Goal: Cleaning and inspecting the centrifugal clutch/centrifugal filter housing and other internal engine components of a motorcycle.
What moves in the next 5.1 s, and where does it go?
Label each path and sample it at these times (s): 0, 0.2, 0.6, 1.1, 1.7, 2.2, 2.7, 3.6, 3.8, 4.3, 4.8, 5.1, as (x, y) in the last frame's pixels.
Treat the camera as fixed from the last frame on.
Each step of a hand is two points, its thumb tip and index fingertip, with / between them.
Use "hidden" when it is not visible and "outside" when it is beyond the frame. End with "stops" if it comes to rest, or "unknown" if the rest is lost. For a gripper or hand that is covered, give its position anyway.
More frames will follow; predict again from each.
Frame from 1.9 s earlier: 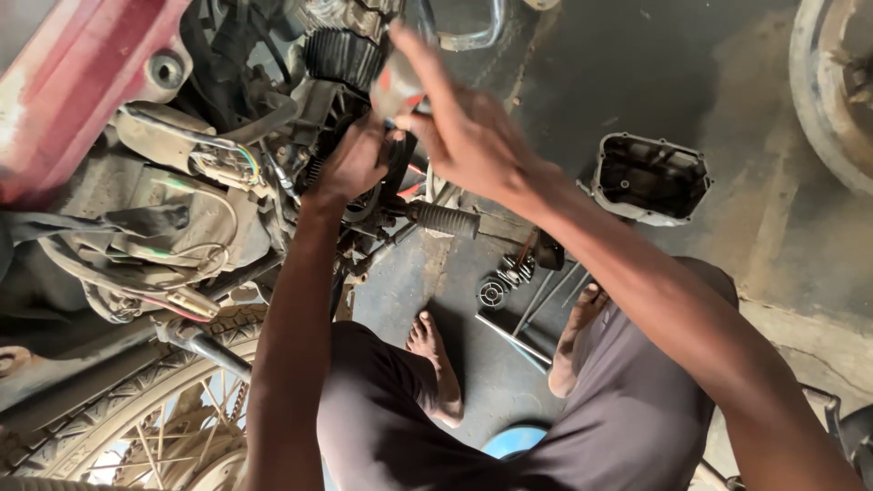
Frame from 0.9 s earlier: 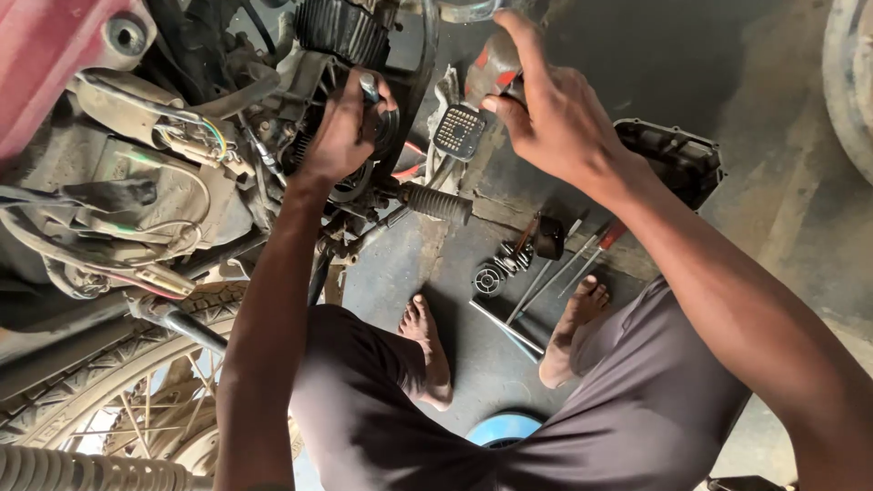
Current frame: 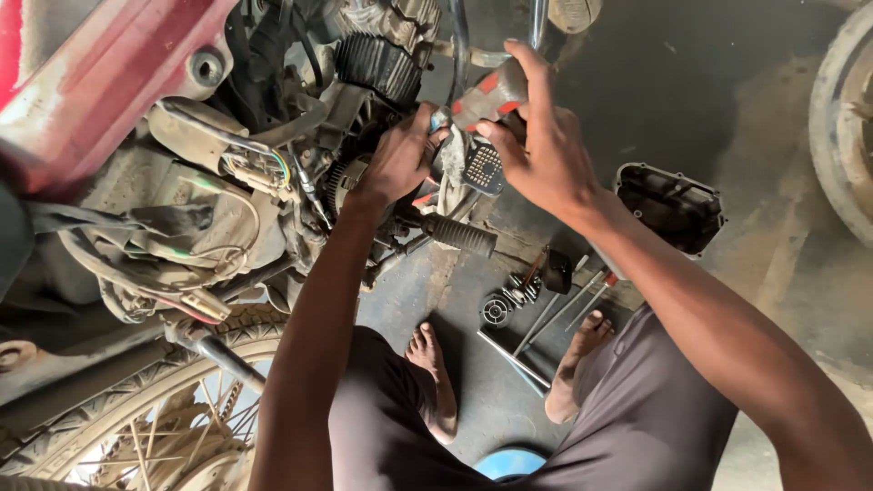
steel hammer with red-marked head: (494, 98) (475, 84) (574, 162) (522, 63) (609, 122) (520, 84) (563, 150) (636, 241) (545, 89) (529, 94) (504, 84) (472, 72)
blue steel chisel: (438, 123) (440, 121) (443, 120) (444, 125) (445, 126) (445, 124) (445, 119) (427, 99) (425, 102) (423, 108) (431, 114) (428, 115)
left hand: (422, 146)/(433, 107) (426, 160)/(432, 100) (429, 163)/(433, 102) (434, 166)/(435, 106) (434, 167)/(438, 108) (424, 166)/(431, 108) (428, 162)/(433, 102) (434, 118)/(441, 107) (434, 121)/(437, 110) (425, 125)/(436, 118) (417, 135)/(436, 125) (418, 138)/(438, 121)
right hand: (489, 125)/(515, 52) (468, 116)/(501, 40) (571, 45)/outside (505, 82)/(561, 14) (557, 90)/(591, 44) (503, 106)/(548, 44) (532, 70)/(634, 23) (546, 102)/(539, 98) (540, 105)/(566, 78) (528, 109)/(552, 83) (495, 107)/(540, 49) (470, 91)/(511, 33)

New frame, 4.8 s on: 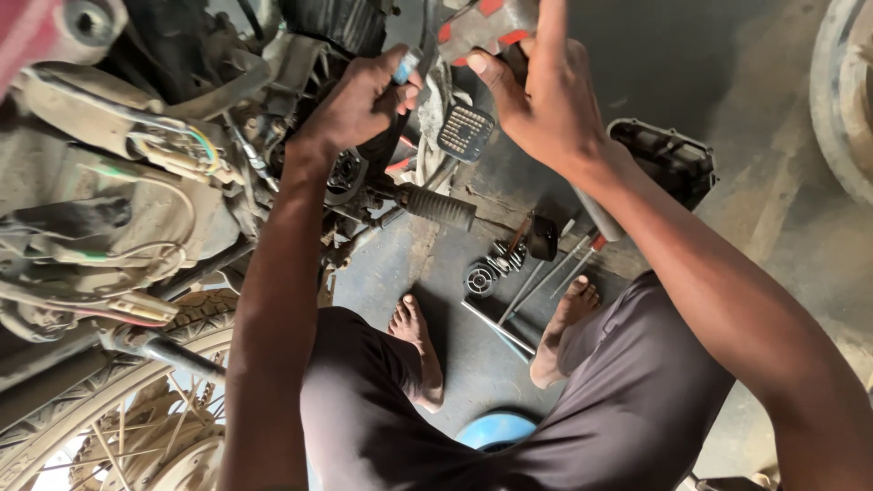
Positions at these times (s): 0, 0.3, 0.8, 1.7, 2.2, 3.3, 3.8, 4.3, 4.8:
steel hammer with red-marked head: (491, 30) (451, 16) outside (511, 44) outside (619, 72) (597, 141) (568, 169) (497, 118)
blue steel chisel: (405, 68) (402, 71) (411, 76) (397, 52) (401, 55) (396, 56) (400, 60) (388, 115) (387, 138)
left hand: (391, 94)/(412, 82) (391, 98)/(414, 78) (393, 115)/(416, 87) (405, 79)/(405, 66) (405, 77)/(400, 56) (407, 75)/(402, 66) (411, 82)/(416, 77) (397, 125)/(400, 114) (381, 145)/(385, 127)
right hand: (481, 60)/outside (450, 40)/outside (474, 24)/outside (503, 74)/outside (447, 9)/outside outside (546, 37)/(544, 45) (546, 56)/(545, 78) (480, 160)/(479, 140)

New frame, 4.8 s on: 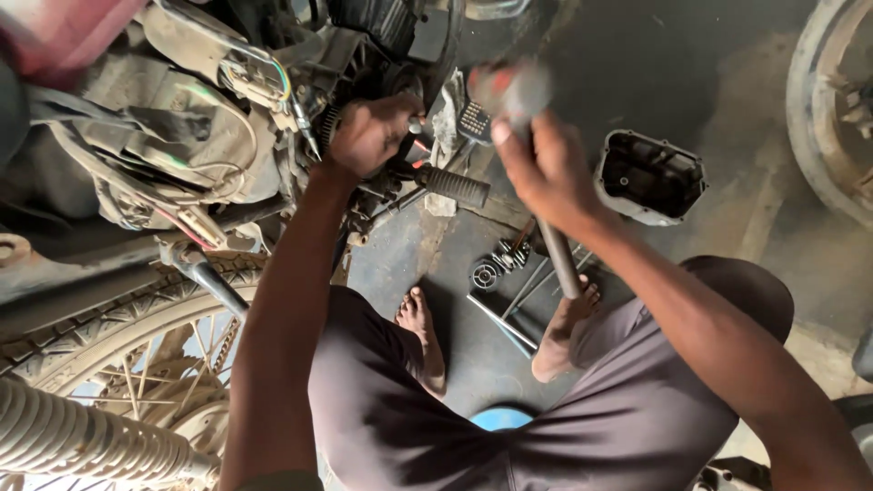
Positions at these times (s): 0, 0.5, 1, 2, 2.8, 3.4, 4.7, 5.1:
steel hammer with red-marked head: (516, 98) (464, 158) (455, 164) (499, 173) (651, 97) (647, 78) (588, 72) (617, 58)
blue steel chisel: (412, 127) (432, 135) (430, 133) (443, 131) (504, 99) (494, 90) (497, 103) (498, 105)
left hand: (405, 134)/(412, 116) (418, 154)/(434, 118) (418, 142)/(431, 112) (423, 142)/(443, 119) (496, 121)/(500, 96) (491, 100)/(490, 78) (484, 121)/(487, 106) (491, 121)/(494, 85)
right hand: (499, 130)/(499, 119) (458, 178)/(462, 152) (444, 177)/(446, 158) (485, 191)/(490, 171) (632, 115)/(614, 139) (636, 89)/(616, 125) (612, 49)/(581, 105) (647, 32)/(607, 90)

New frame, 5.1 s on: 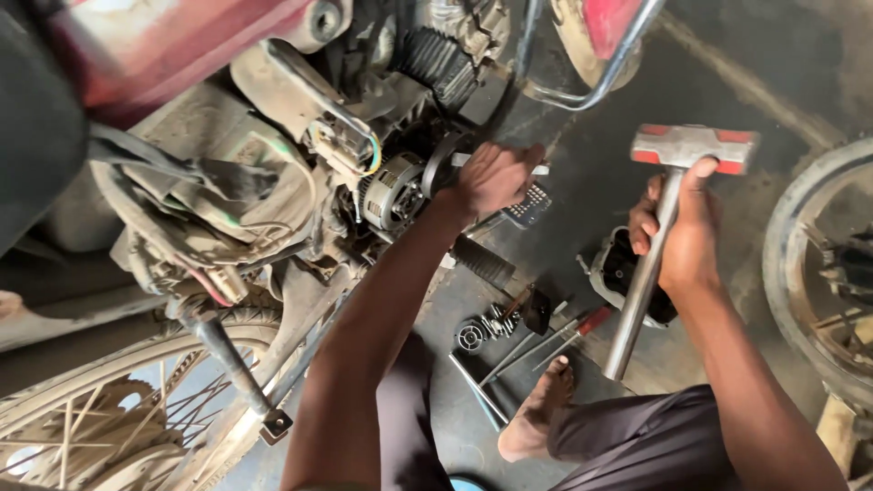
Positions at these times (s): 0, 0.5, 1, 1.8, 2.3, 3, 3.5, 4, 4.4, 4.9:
steel hammer with red-marked head: (677, 177) (675, 165) (664, 160) (611, 151) (699, 152) outside outside (692, 423) (671, 396) (691, 422)
blue steel chisel: (532, 169) (537, 158) (539, 162) (536, 155) (529, 154) (586, 301) (581, 327) (605, 318) (619, 330) (622, 324)
left hand: (521, 181)/(534, 150) (523, 172)/(530, 148) (527, 168)/(535, 153) (523, 164)/(528, 150) (517, 159)/(529, 144) (635, 234)/(624, 243) (586, 304)/(590, 280) (607, 294)/(613, 263) (620, 302)/(629, 270) (628, 298)/(638, 271)
right hand: (718, 169)/(655, 200) (721, 148)/(654, 182) (708, 143)/(645, 177) (632, 150)/(591, 187) (654, 150)/(613, 178) (639, 283)/(642, 288) (586, 329)/(580, 327) (605, 344)/(610, 342) (588, 344)/(596, 343) (570, 339)/(592, 340)

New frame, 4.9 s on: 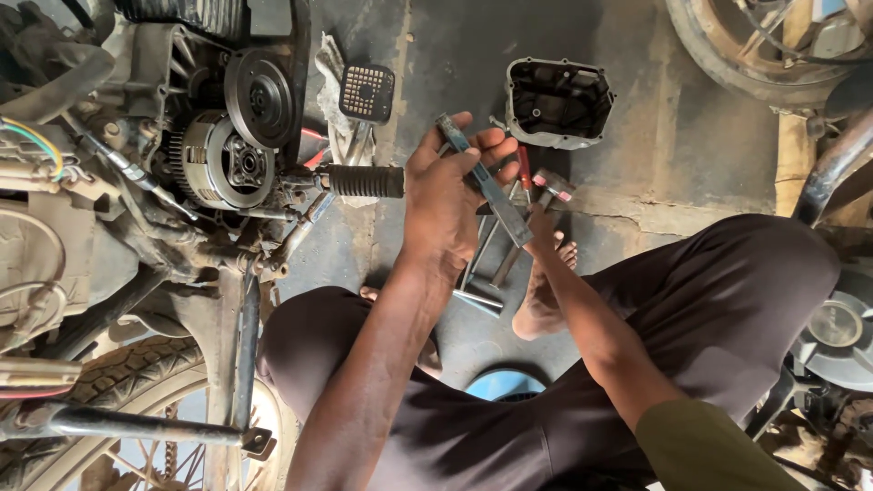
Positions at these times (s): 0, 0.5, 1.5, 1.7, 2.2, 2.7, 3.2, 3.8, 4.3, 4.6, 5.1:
blue steel chisel: (484, 179) (478, 170) (473, 180) (466, 186) (484, 216) (471, 210) (522, 205) (552, 202) (529, 221) stops
red-handled screwdriver: (525, 175) (525, 174) (485, 131) (516, 185) (512, 257) (505, 254) stops
left hand: (470, 150)/(469, 116) (464, 149)/(462, 115) (468, 155)/(464, 116) (458, 156)/(451, 115) (474, 160)/(464, 133) (468, 151)/(459, 143) (453, 114)/(409, 121) (452, 100)/(451, 85) (446, 99)/(458, 88) (436, 99)/(453, 103) (422, 107)/(436, 95)
right hand: (511, 216)/(530, 204) (528, 198)/(533, 196) (499, 170)/(511, 157) (516, 186)/(519, 175) (514, 218)/(510, 211) (453, 140)/(445, 138) (442, 127)/(411, 142) (544, 183)/(548, 189) (513, 210)/(529, 193) (432, 237)/(433, 225) (419, 270)/(425, 261)

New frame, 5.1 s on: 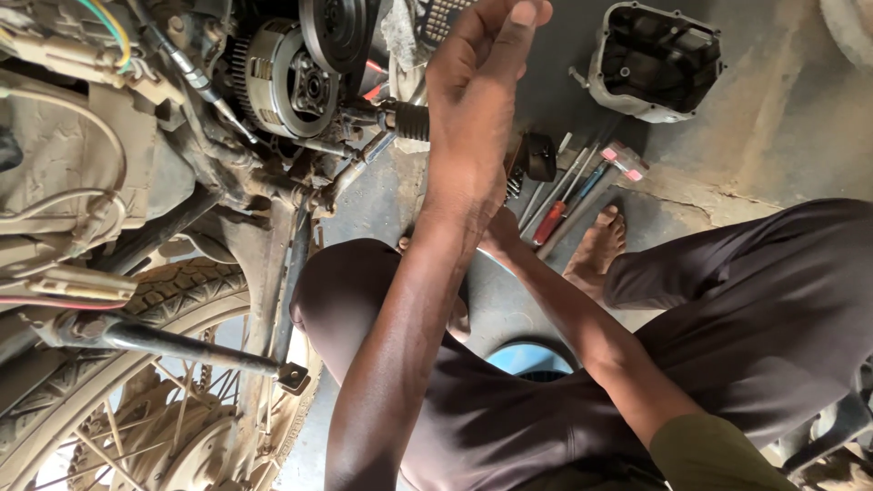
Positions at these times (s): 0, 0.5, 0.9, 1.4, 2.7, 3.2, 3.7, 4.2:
round ribbed filter cover: hidden hidden hidden (522, 148) (553, 109) (557, 90) (562, 41) (522, 77)
left hand: (525, 14)/(540, 4) (518, 14)/(535, 13) (514, 22)/(526, 10) (509, 30)/(516, 20) (503, 66)/(512, 111) (511, 61)/(517, 108) (524, 71)/(511, 25) (529, 83)/(520, 42)
right hand: (461, 224)/(468, 216) (463, 220)/(468, 210) (460, 214)/(468, 196) (509, 131)/(514, 121) (561, 44)/(577, 64) (565, 32)/(579, 54) outside (561, 22)/(552, 44)

